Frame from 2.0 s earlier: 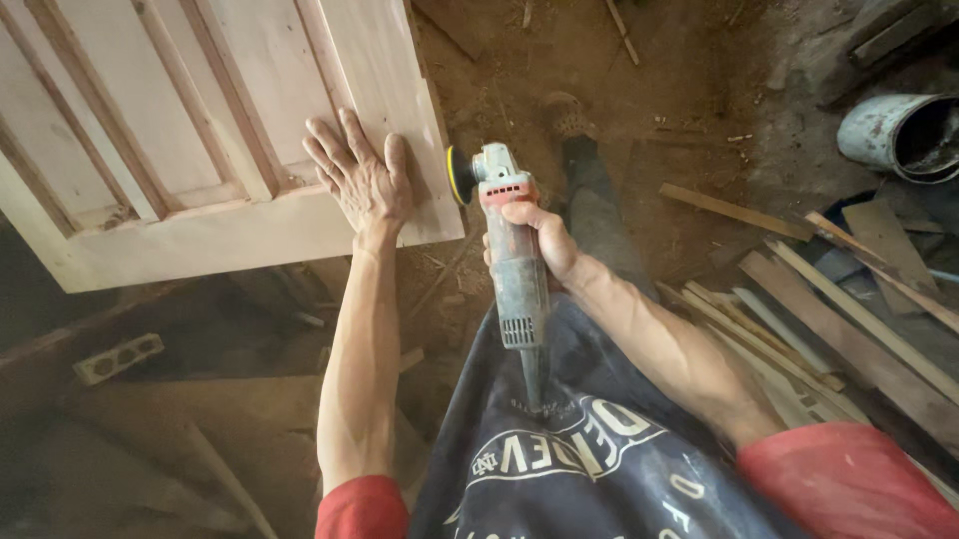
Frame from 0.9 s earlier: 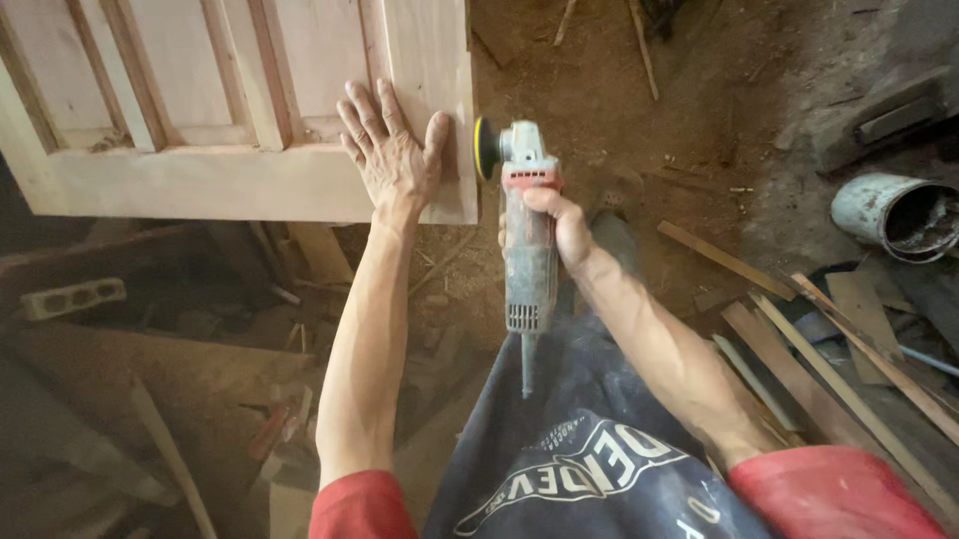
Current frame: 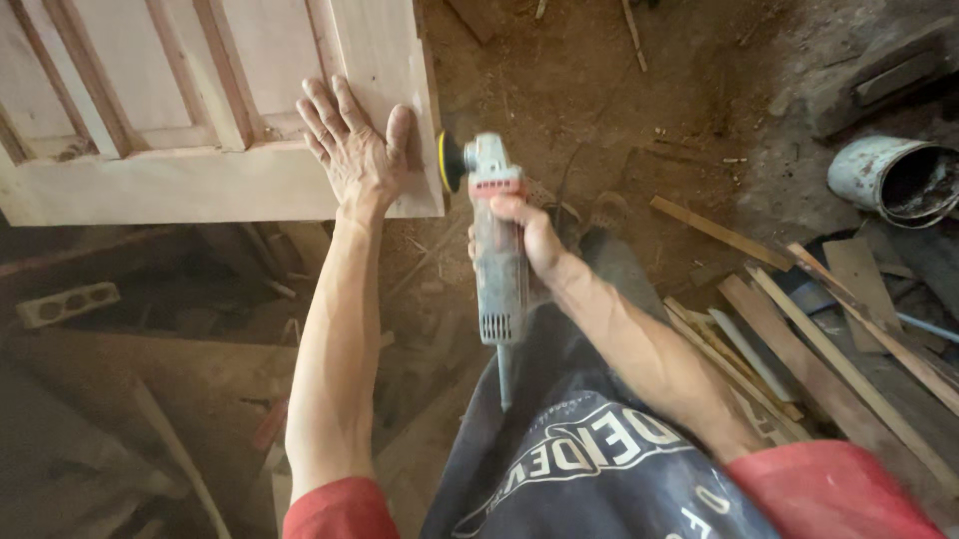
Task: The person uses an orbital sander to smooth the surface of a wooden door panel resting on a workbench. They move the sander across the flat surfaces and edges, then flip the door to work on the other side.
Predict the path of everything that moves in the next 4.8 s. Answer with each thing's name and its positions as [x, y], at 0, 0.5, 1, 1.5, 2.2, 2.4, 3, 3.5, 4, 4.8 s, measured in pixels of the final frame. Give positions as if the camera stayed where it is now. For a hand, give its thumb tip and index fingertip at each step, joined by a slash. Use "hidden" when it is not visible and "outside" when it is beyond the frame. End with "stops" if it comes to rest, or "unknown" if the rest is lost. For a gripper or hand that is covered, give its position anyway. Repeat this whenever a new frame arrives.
grey and red corded sander with yellow disc: [498, 232] [496, 228] [504, 280] [492, 193] [507, 278] [498, 221] [566, 240] outside outside outside
left hand: [405, 111]/[331, 76] [404, 113]/[330, 79] [405, 113]/[332, 79] [408, 111]/[335, 77] [406, 110]/[333, 75] [408, 110]/[335, 76] [406, 113]/[335, 74] [406, 99]/[332, 55] [443, 219]/[421, 221] [490, 240]/[475, 235]
right hand: [498, 201]/[475, 217] [495, 198]/[475, 209] [504, 258]/[486, 259] [500, 169]/[473, 197] [510, 255]/[485, 263] [503, 196]/[477, 207] [573, 205]/[544, 226] outside outside outside

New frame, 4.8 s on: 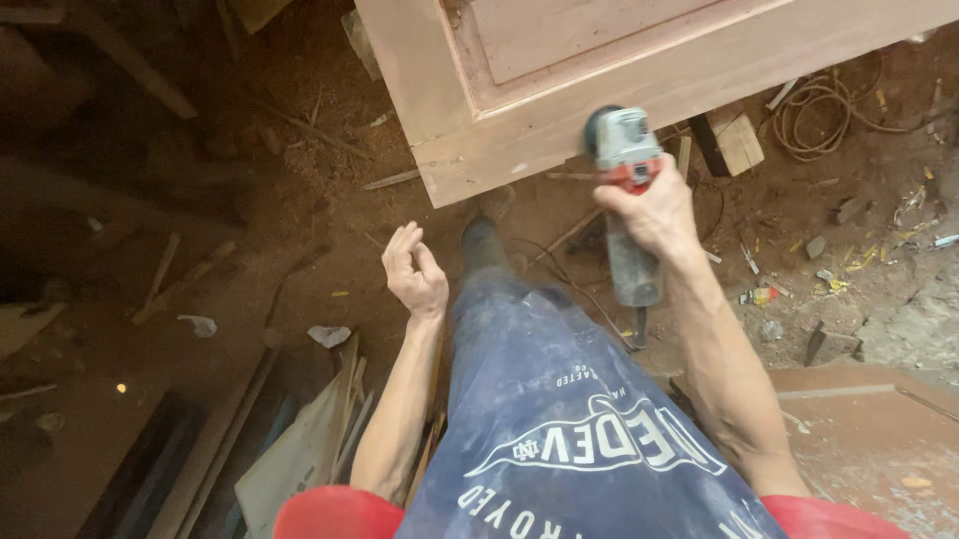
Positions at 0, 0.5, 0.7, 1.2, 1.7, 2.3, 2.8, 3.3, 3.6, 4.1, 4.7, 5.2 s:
grey and red corded sander with yellow disc: [629, 198] [568, 186] [677, 166] [894, 116] [902, 105] [882, 123] [812, 118] [860, 99] [797, 132] [861, 105] [860, 108] [864, 134]
left hand: [417, 244]/[418, 231] [439, 156]/[442, 140] [569, 121]/[574, 85] [755, 83]/[774, 24] [755, 79]/[772, 18] [840, 23]/outside [832, 17]/outside [830, 7]/outside [833, 4]/outside [835, 15]/outside [824, 22]/outside outside
right hand: [600, 193]/[640, 162] [548, 206]/[579, 158] [656, 153]/[695, 127] [890, 94]/[910, 86] [899, 98]/[907, 82] [918, 118]/[879, 100] [841, 116]/[808, 95] [895, 97]/[853, 77] [830, 125]/[795, 107] [907, 101]/[865, 78] [903, 105]/[861, 83] [892, 115]/[863, 106]

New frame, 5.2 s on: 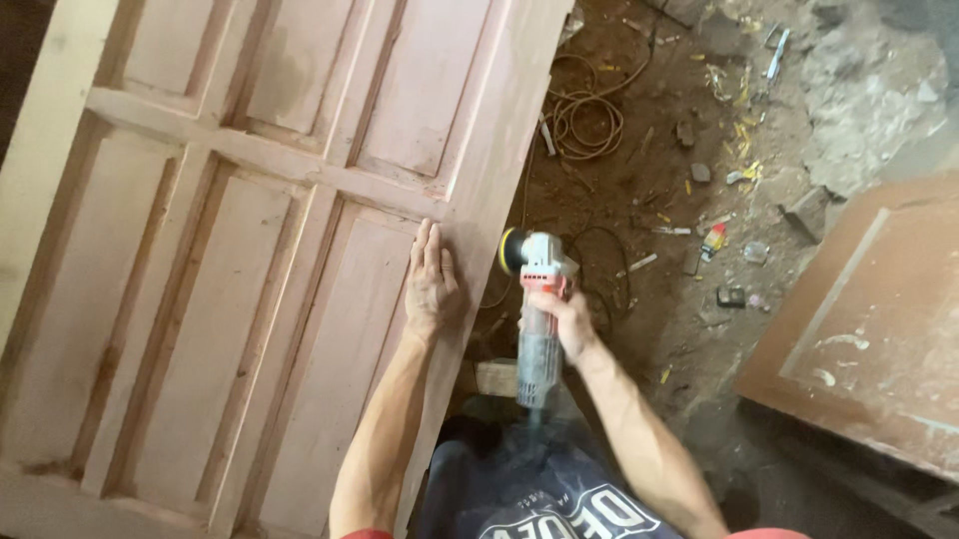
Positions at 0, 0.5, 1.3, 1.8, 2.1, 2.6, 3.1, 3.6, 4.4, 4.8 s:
grey and red corded sander with yellow disc: [541, 310] [526, 285] [631, 29] outside outside outside outside outside outside outside
left hand: [445, 253]/[436, 225] [432, 251]/[429, 227] [511, 183]/[473, 173] [564, 18]/outside outside outside outside outside outside [687, 183]/[682, 176]
right hand: [536, 298]/[526, 283] [500, 300]/[517, 252] [613, 23]/[605, 9] outside outside outside outside outside outside outside

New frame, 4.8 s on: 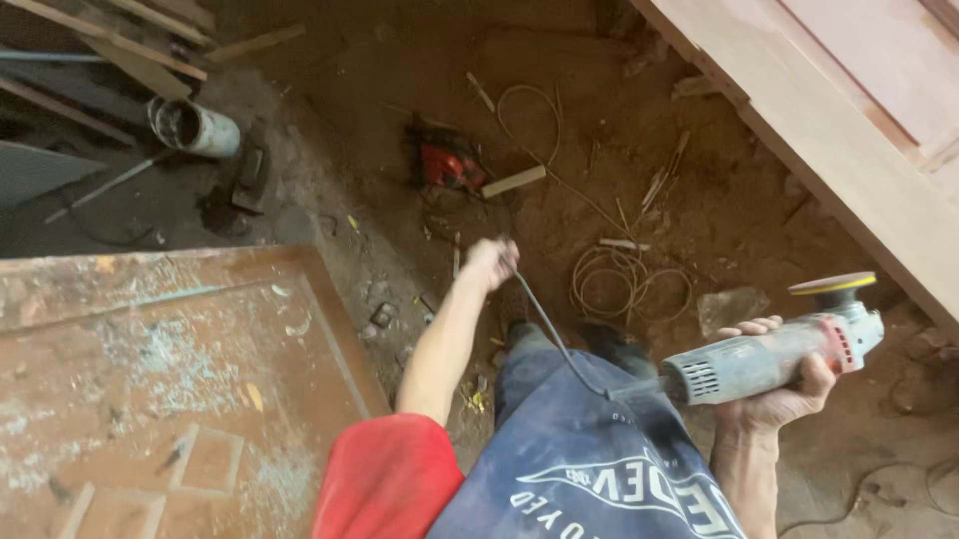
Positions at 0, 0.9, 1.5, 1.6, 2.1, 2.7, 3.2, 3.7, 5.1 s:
grey and red corded sander with yellow disc: [772, 356] [523, 272] [530, 195] [519, 197] [397, 192] [477, 282] [684, 518] outside outside
left hand: [507, 235]/[516, 236] [329, 200]/[332, 192] [382, 177]/[385, 177] [372, 149]/[372, 159] [142, 42]/[148, 38] [192, 152]/[218, 172] [600, 468]/[633, 413] outside/[835, 508] outside
right hand: [810, 363]/[778, 329] [525, 259]/[518, 252] [535, 167]/[517, 178] [527, 164]/[510, 175] [404, 173]/[413, 172] [478, 280]/[477, 269] outside/[715, 506] outside/[860, 535] outside

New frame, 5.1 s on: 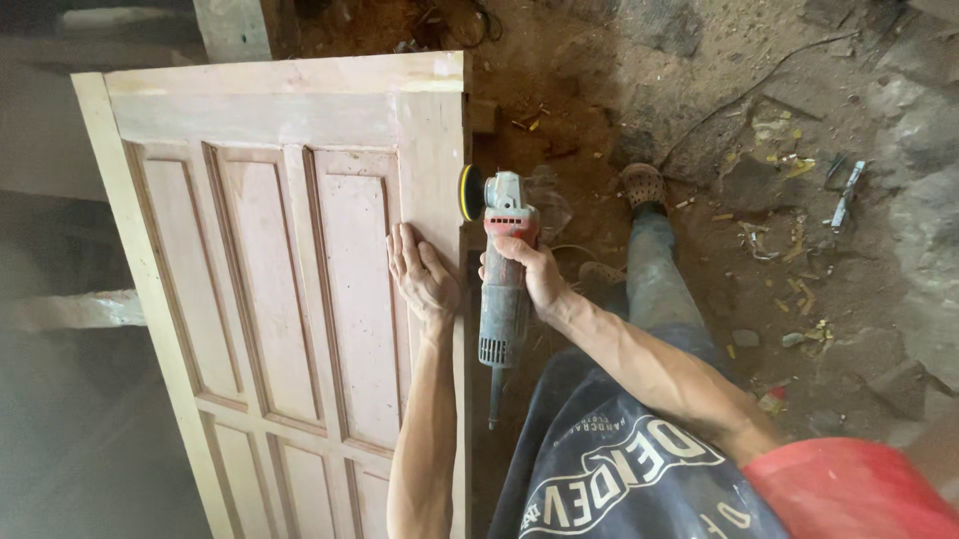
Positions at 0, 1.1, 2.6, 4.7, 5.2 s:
grey and red corded sander with yellow disc: [505, 262] [511, 178] [525, 247] outside outside
left hand: [425, 246]/[404, 225] [427, 245]/[406, 226] [438, 235]/[414, 216] [431, 209]/[411, 207] [433, 216]/[416, 222]
right hand: [501, 242]/[489, 241] [511, 146]/[491, 173] [524, 220]/[507, 220] outside/[541, 33] unknown

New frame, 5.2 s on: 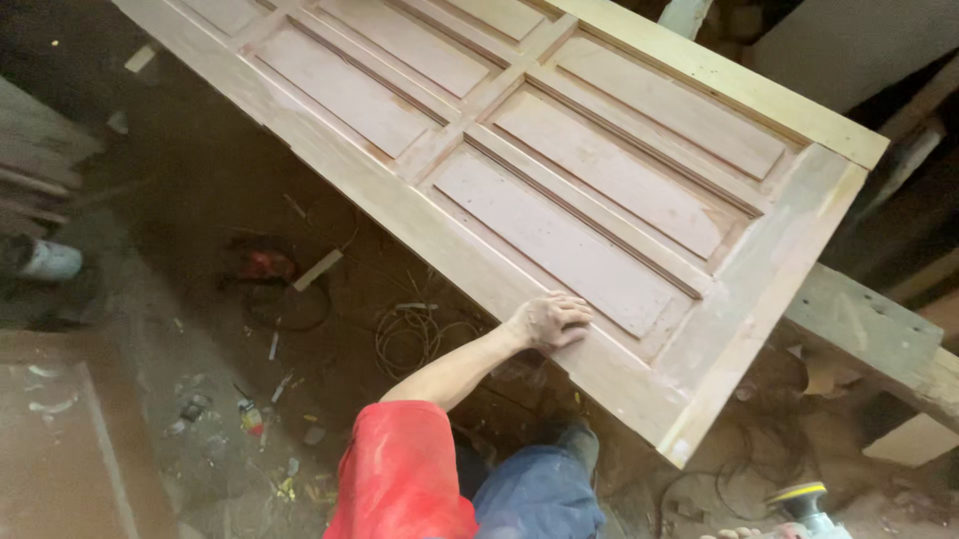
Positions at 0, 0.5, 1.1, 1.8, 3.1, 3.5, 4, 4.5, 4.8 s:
grey and red corded sander with yellow disc: outside outside outside [751, 521] hidden hidden hidden hidden hidden
unpainted wooden panel door: [494, 135] [494, 135] [494, 135] [494, 135] [494, 135] [534, 156] [556, 192] [559, 203] [541, 176]
left hand: [586, 335]/[590, 319] [785, 486]/[787, 465] outside [745, 512]/[728, 519] [662, 450]/[636, 429] [643, 418]/[640, 422] [635, 427]/[630, 428] [626, 445]/[613, 446] [640, 401]/[628, 398]

